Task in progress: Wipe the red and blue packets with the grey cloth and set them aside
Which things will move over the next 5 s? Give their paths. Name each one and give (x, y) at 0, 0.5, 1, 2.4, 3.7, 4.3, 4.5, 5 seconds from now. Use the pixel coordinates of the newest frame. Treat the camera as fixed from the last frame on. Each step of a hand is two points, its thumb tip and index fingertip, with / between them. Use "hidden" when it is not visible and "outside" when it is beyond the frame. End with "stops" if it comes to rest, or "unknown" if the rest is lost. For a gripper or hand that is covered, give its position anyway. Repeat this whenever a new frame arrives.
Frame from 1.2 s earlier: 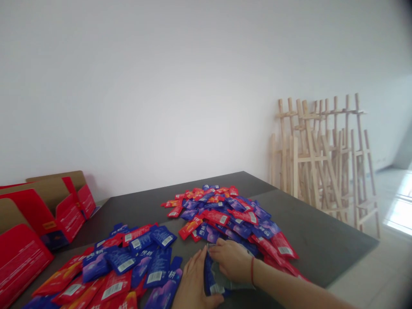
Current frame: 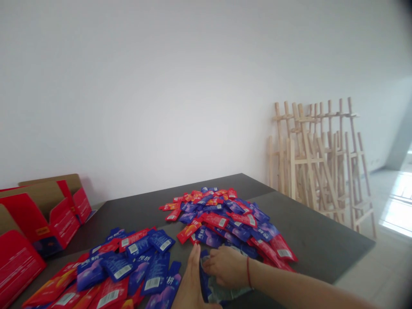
grey cloth: (225, 282) (226, 278) (234, 289) (226, 277) (239, 279) stops
blue packet: (205, 276) (206, 273) (210, 280) (154, 238) (161, 236) stops
red packet: (189, 232) (189, 232) (189, 232) (189, 232) (217, 277) (214, 275) (215, 278) (217, 286)
left hand: outside/(197, 246) outside/(199, 248) outside/(200, 250) (167, 259)/(164, 252) outside/(212, 261) outside/(206, 256) outside/(207, 255) outside/(204, 255)
right hand: (212, 283)/(207, 275) (216, 301)/(210, 298) (224, 286)/(216, 277) (230, 276)/(218, 268) (228, 307)/(220, 304) outside (232, 307)/outside (221, 279)/(214, 274)

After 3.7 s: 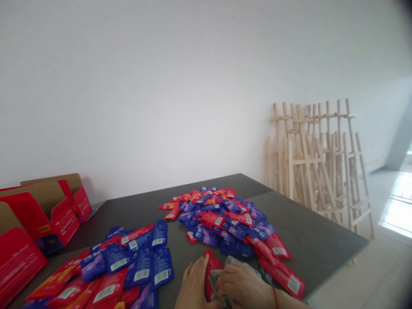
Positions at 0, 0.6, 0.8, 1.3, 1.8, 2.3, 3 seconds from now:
grey cloth: (235, 276) (232, 275) (231, 277) (232, 277) (230, 286) (234, 278) (237, 278)
red packet: (213, 275) (210, 272) (211, 276) (214, 283) (212, 281) (212, 275) (212, 281)
left hand: (214, 306)/(209, 259) outside/(203, 255) stops
right hand: (223, 304)/(216, 300) (222, 306)/outside (228, 303)/outside (217, 277)/(210, 272) (224, 292)/(212, 291) outside (219, 292)/(214, 285)

